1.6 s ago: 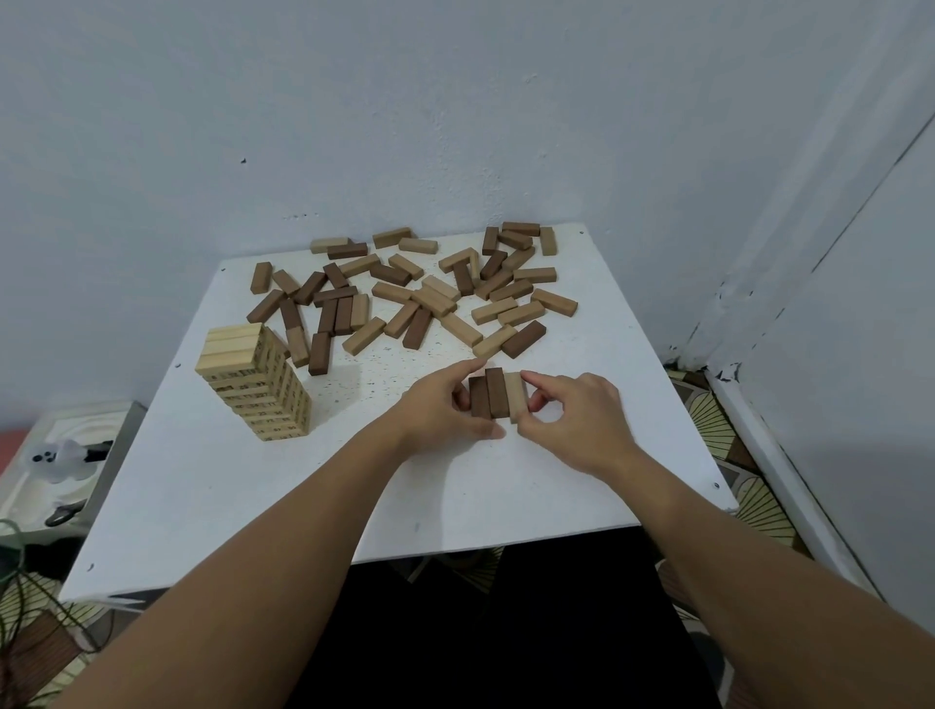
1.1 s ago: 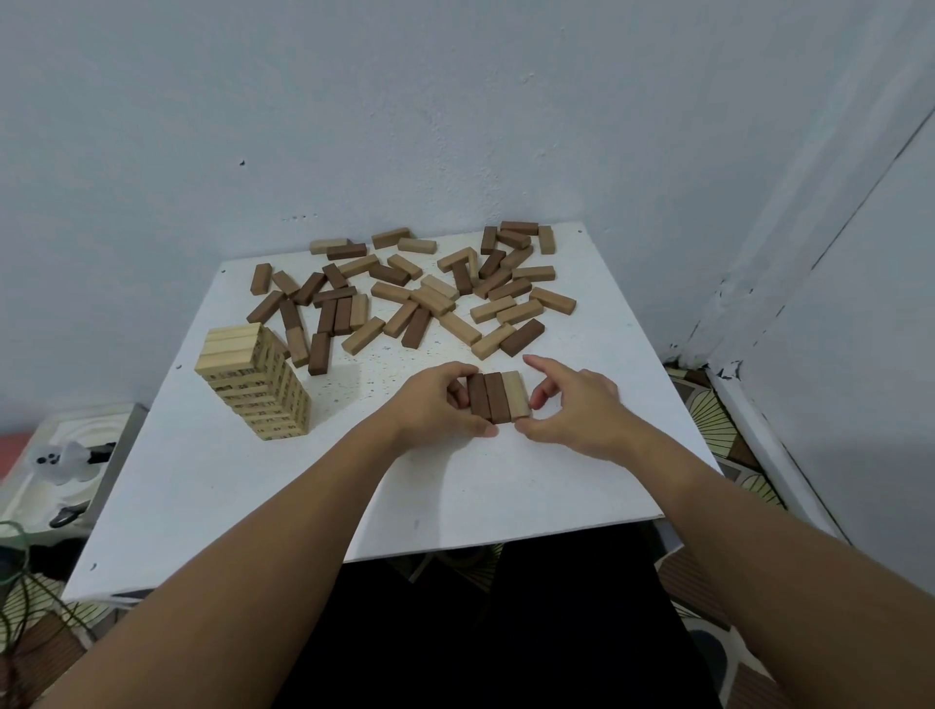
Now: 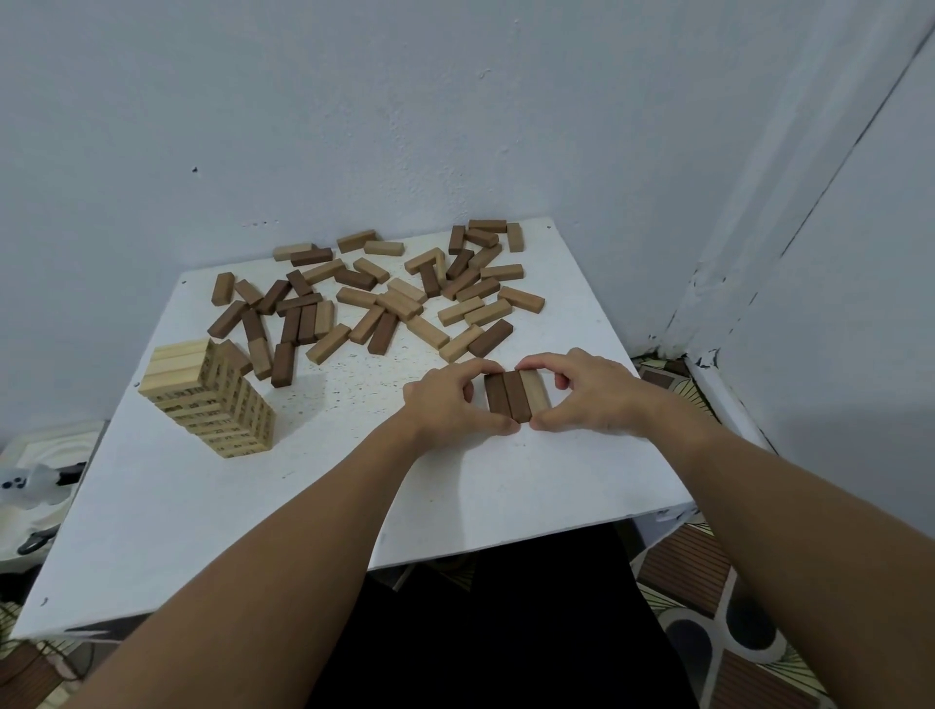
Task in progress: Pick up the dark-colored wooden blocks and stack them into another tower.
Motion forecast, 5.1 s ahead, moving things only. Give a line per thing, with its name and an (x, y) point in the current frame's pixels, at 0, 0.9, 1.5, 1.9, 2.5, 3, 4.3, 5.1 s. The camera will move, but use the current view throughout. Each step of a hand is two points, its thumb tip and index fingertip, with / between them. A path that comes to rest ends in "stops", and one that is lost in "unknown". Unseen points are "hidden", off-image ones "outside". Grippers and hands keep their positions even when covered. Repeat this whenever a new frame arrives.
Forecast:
light brown wooden block: (460, 344) (460, 344) (440, 352) (388, 390) (377, 404) (382, 406) (381, 408) (372, 407)
dark brown wooden block: (489, 338) (489, 338) (467, 347) (409, 389) (399, 404) (402, 405) (400, 409) (382, 420)
light brown wooden block: (427, 332) (427, 332) (427, 332) (427, 332) (402, 342) (423, 362) (422, 405) (392, 436)
left hand: (520, 415)/(505, 367) (474, 376)/(471, 342) (429, 366)/(439, 358) (394, 413)/(391, 415) (408, 430)/(373, 363) (406, 427)/(390, 378) (394, 413)/(357, 377) (367, 461)/(370, 392)
right hand: (532, 419)/(520, 363) (529, 346)/(527, 327) (464, 349)/(471, 345) (417, 392)/(412, 377) (444, 369)/(395, 345) (446, 377)/(418, 377) (419, 424)/(413, 363) (420, 430)/(419, 416)

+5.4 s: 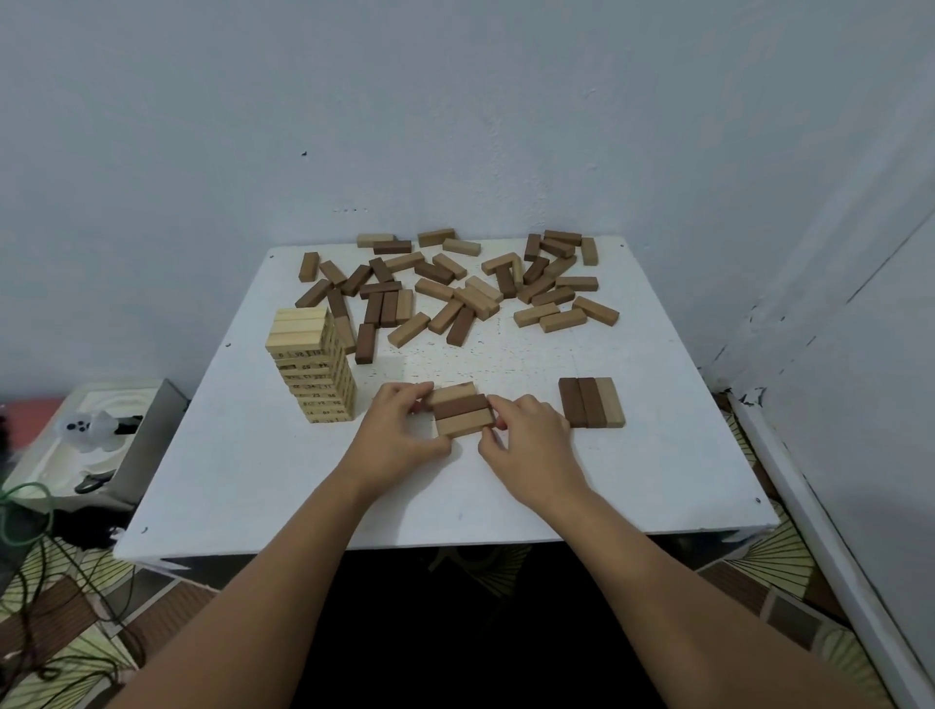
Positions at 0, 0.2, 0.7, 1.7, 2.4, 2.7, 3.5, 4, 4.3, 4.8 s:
light brown wooden block: (451, 393) (454, 392) (454, 392) (462, 392) (586, 370) (589, 374) stops
dark brown wooden block: (460, 406) (460, 406) (458, 407) (465, 406) (588, 383) (590, 386) stops
light brown wooden block: (465, 424) (464, 422) (462, 424) (467, 425) (586, 400) (588, 402) (591, 409) stops
left hand: (449, 440)/(432, 387) (447, 440)/(434, 385) (448, 441)/(437, 385) (460, 443)/(453, 389) (577, 413)/(573, 360) (579, 414)/(579, 366) (588, 429)/(570, 370) stops
right hand: (489, 426)/(484, 411) (487, 426)/(483, 410) (486, 426)/(482, 406) (486, 427)/(473, 384) (608, 411)/(596, 358) (611, 412)/(598, 363) (617, 428)/(606, 367) stops

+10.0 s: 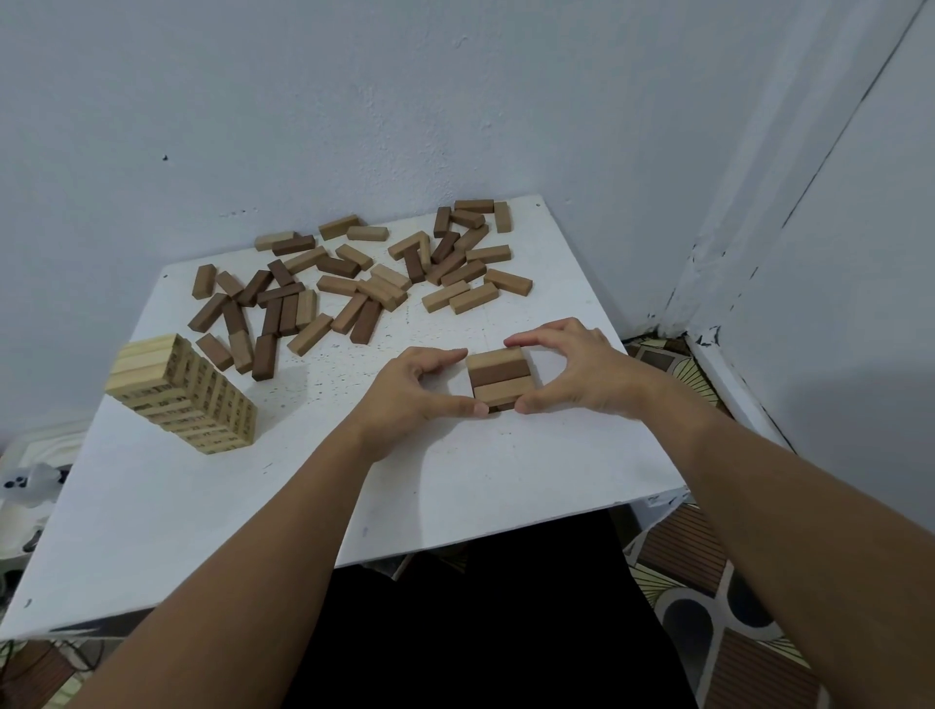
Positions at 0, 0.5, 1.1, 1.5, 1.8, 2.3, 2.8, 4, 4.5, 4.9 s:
left hand: (486, 408)/(469, 351) (484, 403)/(469, 352) (468, 377)/(464, 350) (455, 367)/(460, 354) (455, 365)/(462, 359) (460, 362)/(464, 355) (484, 407)/(471, 353) (484, 405)/(473, 352) (506, 421)/(485, 342) (508, 418)/(491, 357)
right hand: (516, 407)/(507, 342) (514, 410)/(507, 340) (509, 388)/(510, 335) (528, 354)/(525, 341) (541, 357)/(534, 373) (535, 354)/(531, 367) (519, 410)/(511, 341) (520, 406)/(511, 342) (521, 410)/(505, 338) (519, 407)/(504, 346)

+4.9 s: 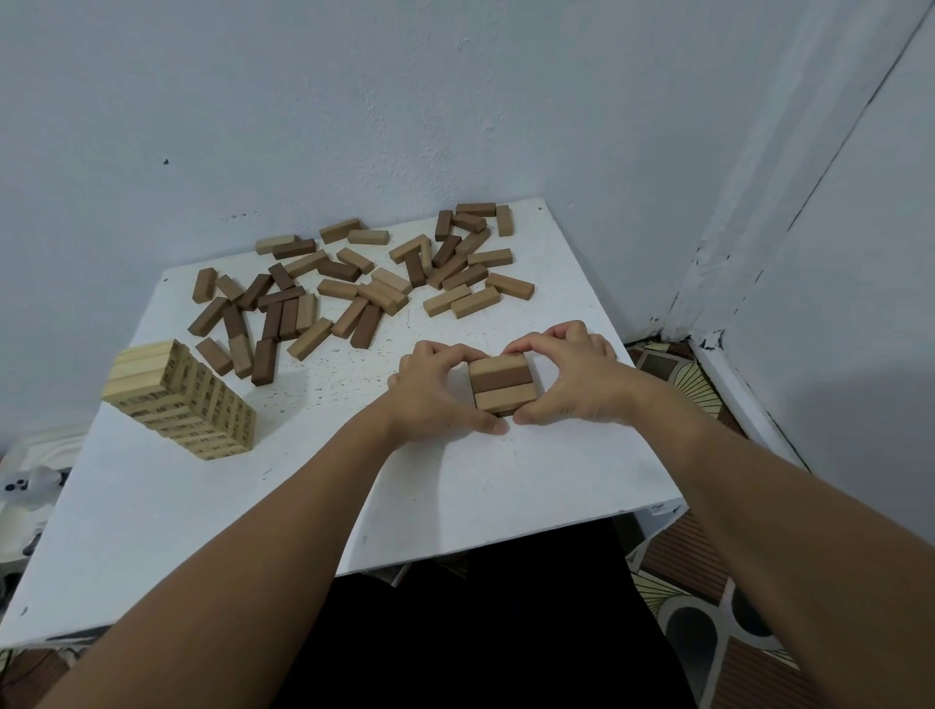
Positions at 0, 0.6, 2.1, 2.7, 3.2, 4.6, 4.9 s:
row of three wooden blocks (two dark, one light): (505, 411) (507, 409) (560, 390) (557, 380) stops
light brown wooden block: (497, 364) (498, 363) (552, 345) (544, 347) stops
dark brown wooden block: (501, 379) (502, 378) (556, 360) stops
light brown wooden block: (505, 396) (507, 396) (562, 377) stops
left hand: (509, 425)/(493, 363) (509, 413)/(493, 359) (564, 396)/(545, 337) (450, 387)/(432, 338) (301, 473)/(299, 450) (224, 458)/(217, 399) (223, 457)/(215, 404)
right hand: (521, 414)/(505, 352) (517, 413)/(505, 352) (576, 394)/(557, 328) (497, 367)/(492, 307) (321, 458)/(328, 388) (217, 452)/(231, 396) (212, 450)/(229, 396)

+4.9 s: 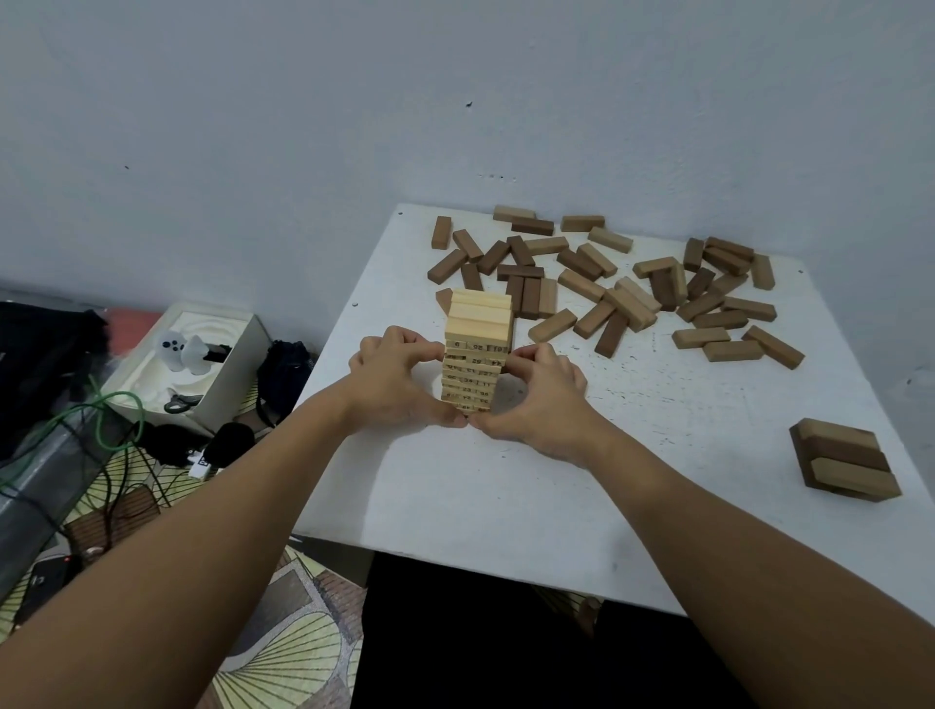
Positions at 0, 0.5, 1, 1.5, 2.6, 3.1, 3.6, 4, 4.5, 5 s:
tower of pale wooden blocks: (476, 352) (475, 352) (465, 352) (405, 352) (372, 357) stops
left hand: (468, 418)/(469, 362) (471, 415)/(469, 367) (462, 416)/(458, 364) (411, 418)/(404, 370) (281, 276)/(315, 268) (278, 268)/(373, 283) (293, 262)/(364, 274) (296, 265)/(356, 272) (296, 270)/(357, 271) (286, 244)/(333, 249)
right hand: (466, 409)/(482, 359) (466, 411)/(494, 373) (455, 413)/(487, 376) (404, 412)/(429, 378) (439, 315)/(433, 281) (421, 294)/(358, 293) (407, 292)/(387, 282) (405, 290)/(395, 279) (409, 287)/(375, 284) (446, 283)/(439, 260)

